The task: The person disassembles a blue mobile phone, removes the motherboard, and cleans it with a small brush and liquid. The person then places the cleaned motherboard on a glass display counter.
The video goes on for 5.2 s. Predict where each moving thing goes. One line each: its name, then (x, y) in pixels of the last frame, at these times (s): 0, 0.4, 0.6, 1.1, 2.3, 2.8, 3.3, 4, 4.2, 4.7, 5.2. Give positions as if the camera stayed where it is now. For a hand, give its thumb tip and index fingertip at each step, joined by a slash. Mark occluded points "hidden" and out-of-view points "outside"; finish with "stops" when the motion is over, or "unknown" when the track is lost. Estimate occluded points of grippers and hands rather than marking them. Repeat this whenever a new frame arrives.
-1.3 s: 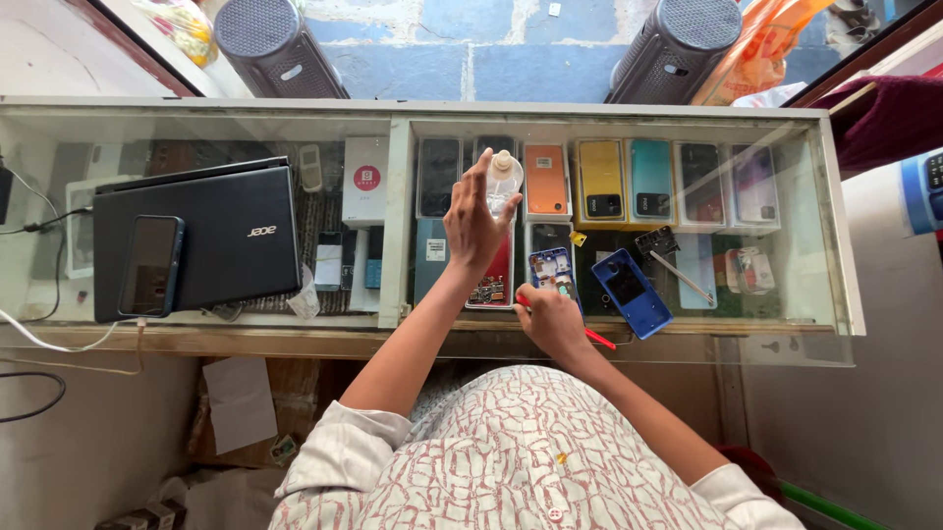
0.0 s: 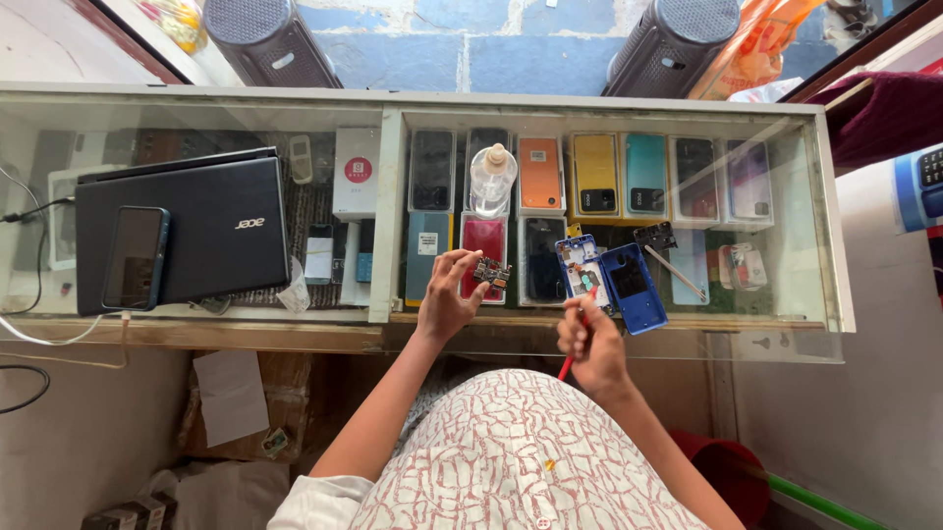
red cleaning brush: (578, 334) (548, 319) (548, 305) (532, 297) (512, 292) (513, 288) (508, 291) (509, 285) stops
left hand: (494, 281)/(485, 243) (518, 288)/(491, 240) (509, 292)/(489, 236) stops
right hand: (586, 288)/(562, 298) (558, 307)/(522, 313) (551, 305)/(539, 286) (532, 300)/(534, 289) (511, 287)/(511, 283) (513, 286)/(511, 278) stops

